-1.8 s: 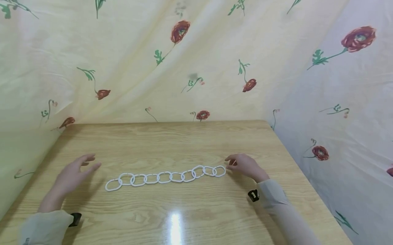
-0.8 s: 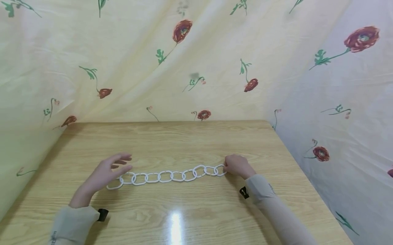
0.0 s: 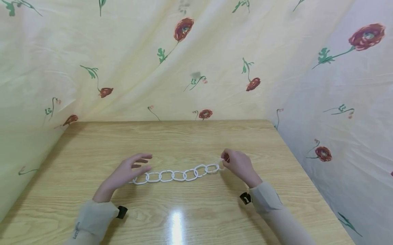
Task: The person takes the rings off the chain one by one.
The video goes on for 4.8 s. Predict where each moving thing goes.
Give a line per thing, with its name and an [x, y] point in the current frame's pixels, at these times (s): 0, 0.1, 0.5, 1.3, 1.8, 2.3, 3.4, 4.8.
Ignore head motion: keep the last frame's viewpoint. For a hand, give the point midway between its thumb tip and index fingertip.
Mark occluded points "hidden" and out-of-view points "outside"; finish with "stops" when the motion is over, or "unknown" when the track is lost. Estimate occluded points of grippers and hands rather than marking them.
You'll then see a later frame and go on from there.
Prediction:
white plastic chain: [166, 176] [167, 176] [167, 176] [173, 176] [175, 177] [157, 176] [156, 176] [171, 176]
white plastic ring: [221, 164] [221, 163] [219, 161] [216, 159] [214, 159] [211, 159] [213, 154] [205, 153]
white plastic ring: [212, 168] [212, 168] [213, 168] [211, 165] [210, 166] [207, 166] [202, 161] [192, 155]
left hand: [158, 162] [159, 161] [165, 160] [189, 159] [207, 157] [217, 163] [208, 168] [194, 158]
right hand: [229, 161] [228, 160] [228, 158] [226, 156] [224, 156] [219, 155] [222, 148] [214, 147]

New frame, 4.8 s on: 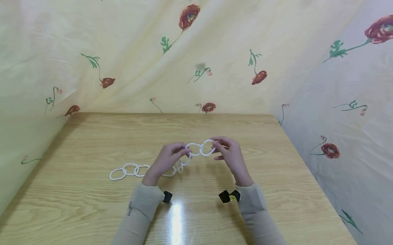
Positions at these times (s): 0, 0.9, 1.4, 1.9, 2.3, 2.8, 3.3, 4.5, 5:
white plastic ring: [208, 148] [203, 144] [204, 143] [201, 145] [202, 145] [202, 145] [204, 143] [219, 143] [222, 147]
right hand: [218, 141] [212, 138] [212, 138] [210, 139] [210, 139] [211, 140] [213, 138] [228, 138] [229, 141]

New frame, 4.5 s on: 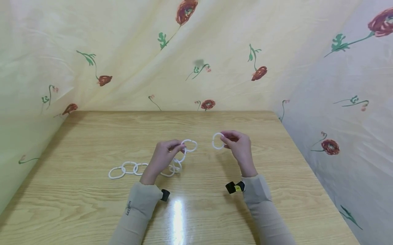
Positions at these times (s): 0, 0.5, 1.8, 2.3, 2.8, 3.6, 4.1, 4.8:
white plastic ring: [219, 141] [221, 144] [217, 151] [216, 152] [214, 153] stops
right hand: [227, 135] [229, 138] [226, 146] [224, 147] [225, 148] [224, 140] [220, 137] [212, 140]

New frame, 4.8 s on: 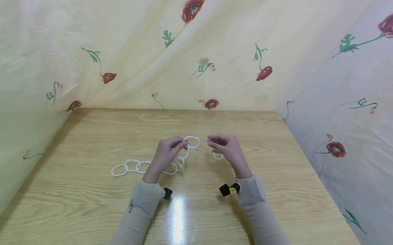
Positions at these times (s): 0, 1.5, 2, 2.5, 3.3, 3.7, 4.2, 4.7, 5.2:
white plastic ring: [192, 142] [197, 141] [199, 141] [200, 140] [198, 140] [196, 141] stops
right hand: [215, 140] [211, 141] [212, 140] [213, 139] [211, 142] [209, 144] stops

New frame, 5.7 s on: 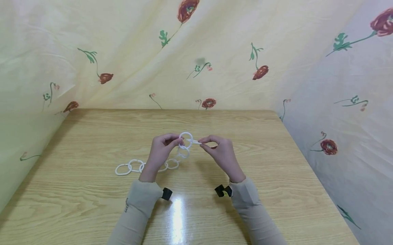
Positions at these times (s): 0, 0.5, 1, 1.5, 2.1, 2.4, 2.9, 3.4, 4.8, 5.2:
white plastic ring: [195, 142] [199, 141] [208, 138] [215, 138] [223, 142] [225, 145] [228, 150] [225, 151] [218, 152] [218, 152]
right hand: [206, 144] [210, 141] [219, 136] [225, 135] [234, 137] [236, 141] [238, 146] [237, 150] [220, 136] [211, 138]

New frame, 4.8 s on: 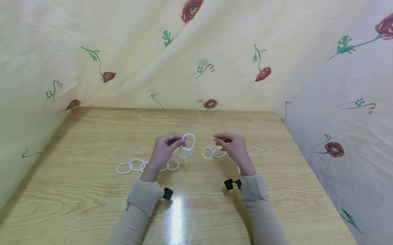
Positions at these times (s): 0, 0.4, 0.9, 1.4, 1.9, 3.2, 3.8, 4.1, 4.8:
left hand: [191, 141] [193, 142] [195, 144] [197, 148] [198, 149] [203, 158] [201, 155] [199, 150] [199, 146]
right hand: [221, 138] [212, 139] [207, 145] [204, 150] [202, 154] [210, 148] [215, 143] [217, 142] [218, 140]

